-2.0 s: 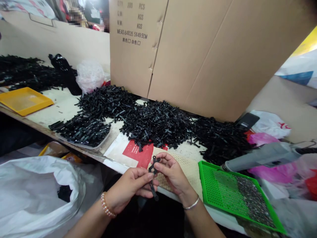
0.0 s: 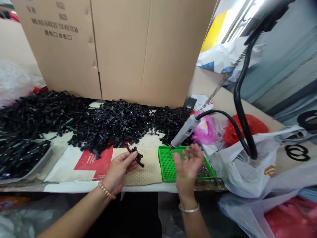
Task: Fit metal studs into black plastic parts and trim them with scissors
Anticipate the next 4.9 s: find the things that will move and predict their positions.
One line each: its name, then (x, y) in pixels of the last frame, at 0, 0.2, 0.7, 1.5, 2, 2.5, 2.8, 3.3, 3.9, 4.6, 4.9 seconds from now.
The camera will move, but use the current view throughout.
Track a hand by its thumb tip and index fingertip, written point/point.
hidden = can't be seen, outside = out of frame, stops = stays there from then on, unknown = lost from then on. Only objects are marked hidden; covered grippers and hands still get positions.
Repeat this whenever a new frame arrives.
grey electric screwdriver: (185, 131) (183, 131) (192, 138) (190, 137) (189, 137) (190, 134) (179, 132) stops
black plastic hinged part: (136, 157) (149, 158) (153, 159) stops
left hand: (140, 153)/(137, 157) (154, 154)/(150, 158) (159, 158)/(154, 160) stops
right hand: (174, 155)/(192, 145) (172, 135)/(178, 130) (181, 137)/(181, 135) (179, 136)/(180, 136) (178, 137)/(179, 137) (182, 131)/(179, 130) (170, 130)/(169, 131) (169, 132)/(168, 132) stops

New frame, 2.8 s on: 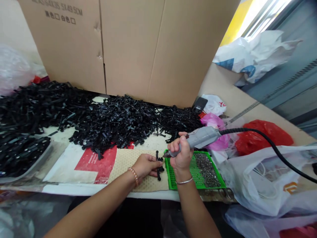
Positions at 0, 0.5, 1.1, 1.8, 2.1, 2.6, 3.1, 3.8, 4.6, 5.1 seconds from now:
grey electric screwdriver: (195, 140) (194, 141) (195, 142) (194, 143) (195, 143) (193, 143) (185, 138) (205, 143) (201, 143) (200, 149)
right hand: (182, 136)/(181, 135) (181, 137)/(180, 136) (181, 139)/(180, 137) (180, 140)/(178, 138) (181, 139)/(179, 138) (178, 139)/(177, 139) (169, 139)/(169, 139) (192, 140)/(191, 139) (188, 140)/(188, 140) (186, 146)/(184, 143)

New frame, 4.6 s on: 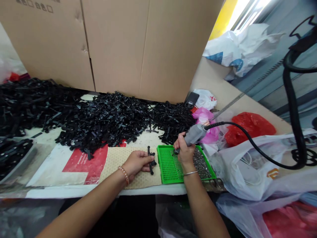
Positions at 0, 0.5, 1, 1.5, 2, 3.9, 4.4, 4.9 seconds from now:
grey electric screwdriver: (192, 137) (189, 143) (187, 143) (186, 143) (185, 144) (192, 133) (191, 132) (190, 130)
right hand: (180, 135)/(180, 135) (175, 140)/(174, 138) (172, 142)/(171, 140) (171, 142)/(170, 141) (168, 143)/(169, 141) (180, 132)/(181, 132) unknown

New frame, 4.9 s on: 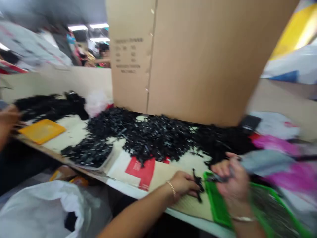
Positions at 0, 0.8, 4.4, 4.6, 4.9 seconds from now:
grey electric screwdriver: (258, 164) (248, 167) (234, 143) stops
left hand: (208, 192)/(201, 190) (209, 194)/(205, 190) (121, 132)/(122, 133) (123, 130)/(123, 131) (119, 127)/(123, 124)
right hand: (230, 158)/(224, 158) (226, 163)/(224, 162) (189, 186)/(186, 171) (189, 168)/(186, 159) unknown

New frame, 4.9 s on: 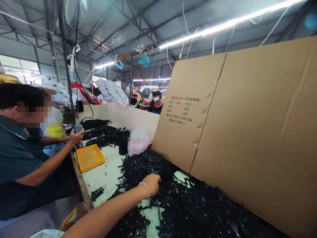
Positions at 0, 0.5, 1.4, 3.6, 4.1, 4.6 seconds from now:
left hand: (157, 187)/(162, 183) (207, 230)/(195, 209) outside outside outside outside

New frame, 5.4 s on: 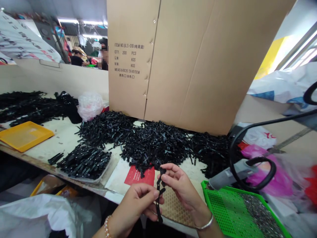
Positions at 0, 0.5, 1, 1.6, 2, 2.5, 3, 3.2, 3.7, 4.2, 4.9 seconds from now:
grey electric screwdriver: (232, 175) (232, 175) (232, 175) (232, 175) (232, 175) (244, 173) (256, 173) (265, 169) (263, 176) (260, 174) (271, 175)
black plastic hinged part: (159, 194) (160, 194) (159, 192) (159, 191) (153, 183) (159, 186) (196, 190) (198, 195) stops
left hand: (162, 190)/(161, 199) (162, 189)/(160, 196) (163, 187)/(162, 192) (161, 185)/(162, 188) (154, 180)/(145, 173) (162, 187)/(159, 184) (202, 190)/(197, 190) (206, 194)/(201, 193) (207, 196)/(202, 194) (207, 195)/(202, 194) (204, 196)/(201, 194)
right hand: (162, 177)/(162, 168) (163, 177)/(162, 169) (162, 178)/(163, 169) (162, 178)/(162, 168) (159, 179)/(161, 178) (162, 191)/(163, 187) (224, 172)/(233, 166) (229, 167)/(232, 160) (236, 171)/(231, 169) (233, 170)/(230, 171) (249, 170)/(238, 166)

